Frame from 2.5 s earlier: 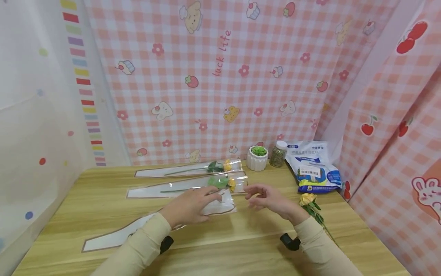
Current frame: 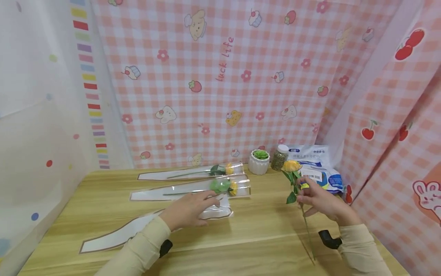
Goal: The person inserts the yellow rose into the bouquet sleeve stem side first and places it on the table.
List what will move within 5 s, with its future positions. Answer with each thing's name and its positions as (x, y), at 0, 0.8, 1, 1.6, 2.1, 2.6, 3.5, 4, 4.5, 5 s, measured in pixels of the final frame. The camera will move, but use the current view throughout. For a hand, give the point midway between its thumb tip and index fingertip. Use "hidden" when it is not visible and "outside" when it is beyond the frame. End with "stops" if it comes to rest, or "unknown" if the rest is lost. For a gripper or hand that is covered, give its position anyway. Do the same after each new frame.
yellow rose: (298, 192) (280, 171) (279, 171) (283, 166) (276, 167) (270, 171) (259, 175) (255, 176) (251, 178) (247, 180)
clear bouquet sleeve: (157, 219) (160, 218) (159, 218) (160, 217) (161, 215) (163, 213) (166, 211) stops
left hand: (214, 211) (215, 211) (215, 211) (215, 210) (217, 207) (218, 204) (220, 201) (220, 199) (221, 198) (222, 196)
right hand: (291, 187) (277, 161) (278, 157) (279, 156) (272, 162) (265, 166) (255, 170) (252, 172) (248, 174) (244, 177)

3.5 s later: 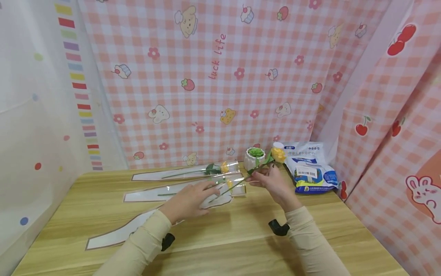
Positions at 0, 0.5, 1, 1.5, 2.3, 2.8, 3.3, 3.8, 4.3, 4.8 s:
yellow rose: (254, 173) (249, 174) (245, 177) (241, 179) (238, 180) (235, 181) (234, 178) (233, 176) (234, 182) (233, 183)
left hand: (214, 201) (215, 198) (216, 197) (217, 196) (217, 191) (215, 188) (213, 186) (211, 184) (213, 188) (212, 192)
right hand: (250, 168) (246, 170) (243, 173) (239, 176) (238, 177) (236, 176) (234, 177) (250, 181) (258, 169) (259, 167)

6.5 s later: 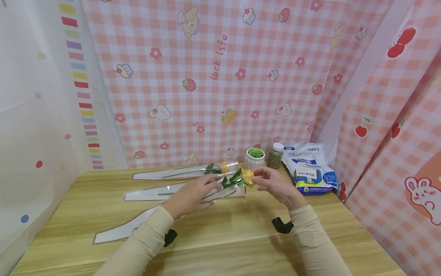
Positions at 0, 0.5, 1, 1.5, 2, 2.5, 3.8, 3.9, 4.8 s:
yellow rose: (224, 187) (220, 189) (218, 191) (218, 191) (215, 192) (211, 194) (208, 195) (207, 195) (203, 198)
right hand: (248, 175) (244, 177) (240, 177) (241, 176) (237, 178) (230, 182) (232, 183) (231, 183) (224, 185)

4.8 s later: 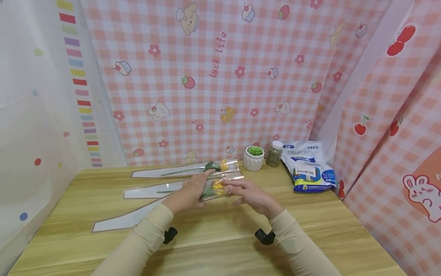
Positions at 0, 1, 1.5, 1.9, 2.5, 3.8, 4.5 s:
yellow rose: (202, 195) (199, 193) (200, 192) (200, 196) (199, 196) (201, 199) (208, 208)
clear bouquet sleeve: (164, 207) (164, 200) (165, 200) (165, 202) (162, 202) (173, 199) (180, 208)
left hand: (211, 184) (204, 183) (202, 185) (203, 187) (201, 187) (203, 191) (179, 205)
right hand: (223, 183) (224, 186) (226, 184) (224, 188) (226, 180) (230, 185) (240, 189)

